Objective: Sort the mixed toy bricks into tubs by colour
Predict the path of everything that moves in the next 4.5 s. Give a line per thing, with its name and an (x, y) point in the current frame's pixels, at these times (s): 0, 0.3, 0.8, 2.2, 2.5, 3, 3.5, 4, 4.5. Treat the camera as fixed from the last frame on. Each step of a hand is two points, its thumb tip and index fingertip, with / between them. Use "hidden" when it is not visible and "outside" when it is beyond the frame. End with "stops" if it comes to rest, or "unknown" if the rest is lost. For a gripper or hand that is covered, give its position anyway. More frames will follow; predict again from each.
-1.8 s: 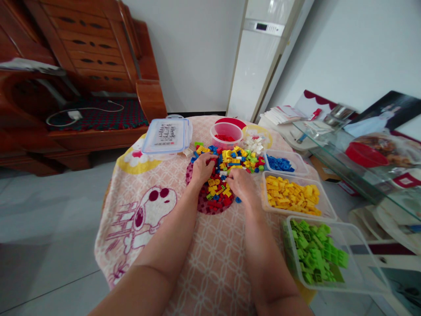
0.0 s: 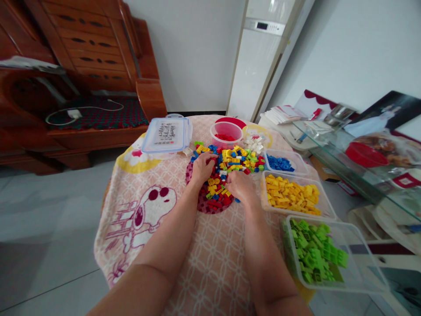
right hand: (228, 184)/(228, 183) (229, 183)/(228, 182) (237, 178)/(237, 182) (229, 190)/(227, 189) (225, 191)/(226, 187) (222, 194)/(226, 187) (226, 186)/(227, 189) (248, 178)/(248, 182) (253, 174)/(252, 177)

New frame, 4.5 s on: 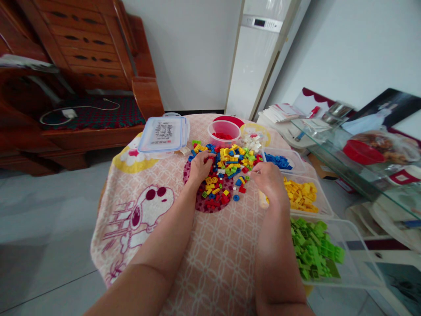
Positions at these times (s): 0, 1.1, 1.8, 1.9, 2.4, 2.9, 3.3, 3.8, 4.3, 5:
right hand: (251, 173)/(250, 176) (234, 185)/(232, 187) (262, 174)/(260, 175) (255, 174)/(253, 174) (219, 186)/(218, 185) (219, 187)/(217, 187) (219, 188)/(218, 188) (248, 177)/(248, 179) (258, 171)/(257, 173) (244, 178)/(242, 179)

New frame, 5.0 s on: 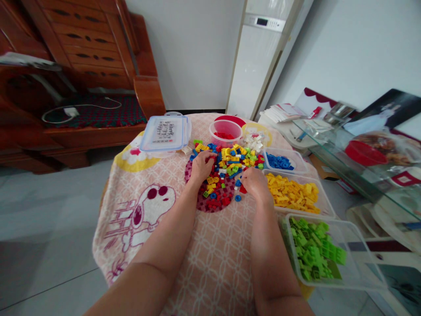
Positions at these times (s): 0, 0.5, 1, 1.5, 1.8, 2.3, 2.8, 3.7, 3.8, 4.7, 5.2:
right hand: (246, 178)/(243, 179) (247, 180)/(241, 182) (243, 179)/(240, 181) (266, 175)/(263, 177) (270, 172)/(268, 174) (244, 181)/(244, 180) (250, 180)/(247, 179) (247, 176)/(247, 180) (249, 176)/(248, 179) (251, 178)/(245, 180) (255, 171)/(247, 171)

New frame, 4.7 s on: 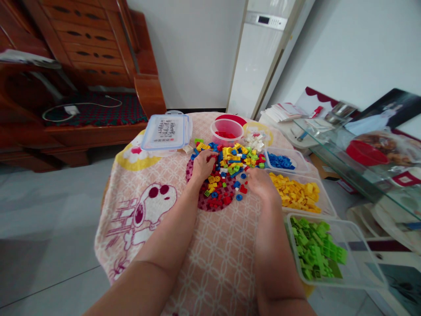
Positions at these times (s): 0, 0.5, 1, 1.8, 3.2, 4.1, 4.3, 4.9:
left hand: (212, 158)/(218, 155) (212, 158)/(218, 155) (212, 158)/(219, 155) (211, 159)/(218, 155) (215, 159)/(220, 155) (201, 168)/(203, 169) (206, 175)/(206, 176) (211, 167)/(212, 169)
right hand: (252, 177)/(246, 179) (256, 170)/(248, 170) (280, 165)/(274, 164) (211, 181)/(212, 179) (264, 164)/(263, 163) (237, 173)/(233, 172) (222, 177)/(222, 177) (226, 179)/(224, 177)

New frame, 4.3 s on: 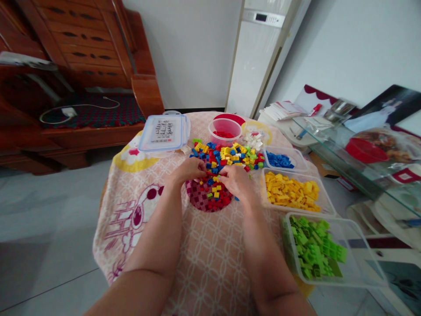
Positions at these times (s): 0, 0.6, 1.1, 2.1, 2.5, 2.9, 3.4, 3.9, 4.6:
left hand: (204, 176)/(204, 176) (210, 168)/(211, 169) (208, 166)/(207, 169) stops
right hand: (221, 177)/(220, 177) (225, 179)/(223, 177) (254, 171)/(252, 169) (229, 177)/(230, 179) (228, 180)/(227, 180) (232, 181)/(227, 181) (234, 181)/(230, 180) (236, 180)/(231, 179) (272, 172)/(272, 169)

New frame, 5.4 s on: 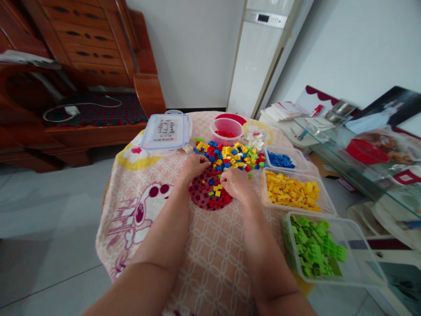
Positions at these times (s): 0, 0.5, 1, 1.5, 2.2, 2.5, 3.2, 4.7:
right hand: (226, 182)/(222, 186) (219, 185)/(218, 185) (254, 171)/(252, 173) (269, 166)/(269, 164) (218, 184)/(216, 186) (217, 185)/(216, 185) (213, 188)/(210, 187) (218, 188)/(220, 189)

